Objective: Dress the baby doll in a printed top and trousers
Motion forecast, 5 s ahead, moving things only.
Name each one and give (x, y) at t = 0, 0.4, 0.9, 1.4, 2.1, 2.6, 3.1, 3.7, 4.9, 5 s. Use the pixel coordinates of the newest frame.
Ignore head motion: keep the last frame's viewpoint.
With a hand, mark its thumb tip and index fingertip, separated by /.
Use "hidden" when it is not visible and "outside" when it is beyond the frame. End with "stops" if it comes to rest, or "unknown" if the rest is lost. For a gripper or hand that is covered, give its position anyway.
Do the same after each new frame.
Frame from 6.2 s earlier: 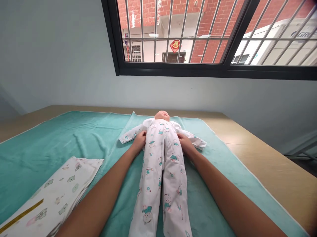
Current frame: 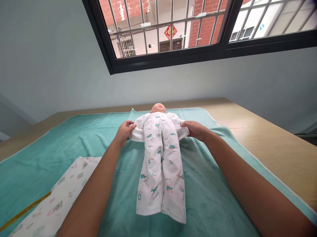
white printed baby top: (158, 118) (158, 119) (159, 122) (158, 122) (160, 123) (161, 125) (159, 124) (161, 126) stops
left hand: (138, 124)/(134, 124) (136, 118)/(133, 115) (161, 130)/(163, 128) (153, 128)/(155, 127) (162, 134)/(165, 125) (151, 123)/(153, 122) (151, 112)/(148, 115) (160, 108)/(162, 107) (156, 141)/(160, 141) (158, 142)/(162, 143)
right hand: (181, 126)/(180, 128) (188, 121)/(188, 118) (171, 125)/(167, 119) (161, 134)/(155, 130) (167, 125)/(168, 127) (176, 114)/(173, 121) (169, 116)/(174, 119) (165, 109)/(167, 113) (156, 113)/(153, 115) (155, 116)/(153, 114)

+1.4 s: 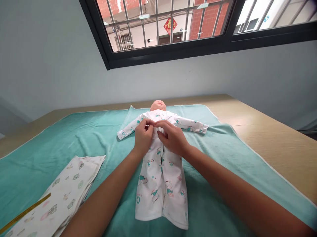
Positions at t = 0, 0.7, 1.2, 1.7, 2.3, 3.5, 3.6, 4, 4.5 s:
left hand: (153, 126)/(155, 126) (163, 133)/(165, 123) (150, 121)/(153, 120) (151, 109)/(147, 113) (161, 105)/(162, 104) (156, 140)/(160, 141) (158, 142)/(162, 143) (137, 129)/(137, 121) (137, 126)/(136, 120)
right hand: (161, 133)/(155, 128) (167, 123)/(169, 125) (177, 112)/(174, 119) (169, 113)/(174, 116) (165, 106)/(167, 110) (155, 111)/(153, 112) (155, 113)/(153, 112) (170, 110)/(168, 106) (182, 120)/(180, 119)

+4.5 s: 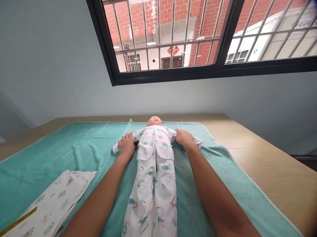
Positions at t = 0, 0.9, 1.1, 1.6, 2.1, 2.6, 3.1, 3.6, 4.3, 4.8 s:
left hand: (132, 141)/(132, 134) (137, 148)/(139, 145) (141, 161)/(141, 157) (141, 159)/(141, 162) (142, 156)/(144, 153) (141, 154)/(145, 151) (142, 155)/(143, 155) (133, 159)/(130, 164) (139, 161)/(142, 157) (150, 169)/(155, 167)
right hand: (177, 138)/(175, 137) (170, 165)/(170, 160) (170, 163)/(171, 164) (170, 154)/(166, 154) (172, 155)/(172, 153) (174, 165)/(178, 168) (172, 164)/(173, 166) (166, 165)/(159, 162) (166, 165)/(159, 159) (163, 168)/(154, 163)

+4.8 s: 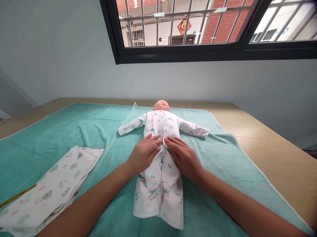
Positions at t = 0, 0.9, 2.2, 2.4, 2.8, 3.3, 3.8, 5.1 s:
left hand: (159, 149)/(164, 148) (161, 133)/(160, 141) (162, 111)/(163, 111) (162, 111)/(163, 111) (162, 110)/(162, 111) (162, 110)/(163, 110) (162, 111)/(162, 111) (160, 116)/(156, 118)
right hand: (172, 149)/(163, 144) (175, 127)/(172, 131) (165, 111)/(167, 113) (165, 111)/(166, 113) (164, 110)/(165, 113) (163, 110)/(165, 113) (163, 112)/(164, 113) (163, 115)/(167, 115)

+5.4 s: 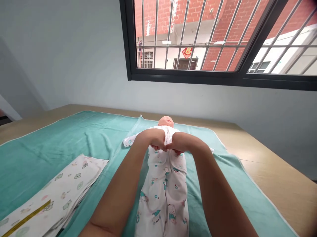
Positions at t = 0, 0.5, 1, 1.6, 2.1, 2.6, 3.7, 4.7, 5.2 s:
left hand: (166, 151)/(162, 145) (168, 146)/(164, 150) (166, 148)/(166, 151) (170, 146)/(170, 148) (170, 145)/(169, 148) (170, 152)/(170, 152) (170, 150)/(171, 148) (165, 150)/(170, 148) (169, 145)/(168, 148)
right hand: (165, 151)/(172, 150) (170, 150)/(177, 157) (173, 149)/(177, 152) (170, 148)/(173, 153) (168, 148)/(171, 155) (172, 151)/(173, 155) (170, 150)/(171, 152) (168, 150)/(169, 150) (168, 148)/(169, 149)

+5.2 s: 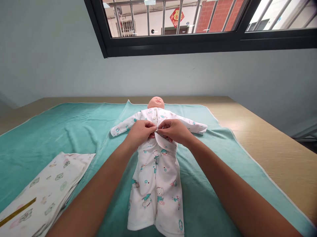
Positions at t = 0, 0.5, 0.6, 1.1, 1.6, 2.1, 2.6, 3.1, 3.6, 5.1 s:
left hand: (158, 128)/(158, 131) (157, 129)/(157, 125) (157, 130)/(157, 126) (158, 124)/(159, 126) (154, 118)/(153, 127) (154, 117)/(156, 121) (156, 117)/(156, 120) (158, 115)/(158, 117) (158, 116)/(158, 117) (157, 116)/(156, 116)
right hand: (158, 131)/(160, 132) (159, 133)/(162, 131) (161, 132)/(162, 130) (160, 127)/(163, 129) (162, 119)/(166, 128) (155, 117)/(164, 123) (159, 119)/(165, 122) (160, 116)/(163, 122) (158, 116)/(161, 121) (158, 119)/(158, 118)

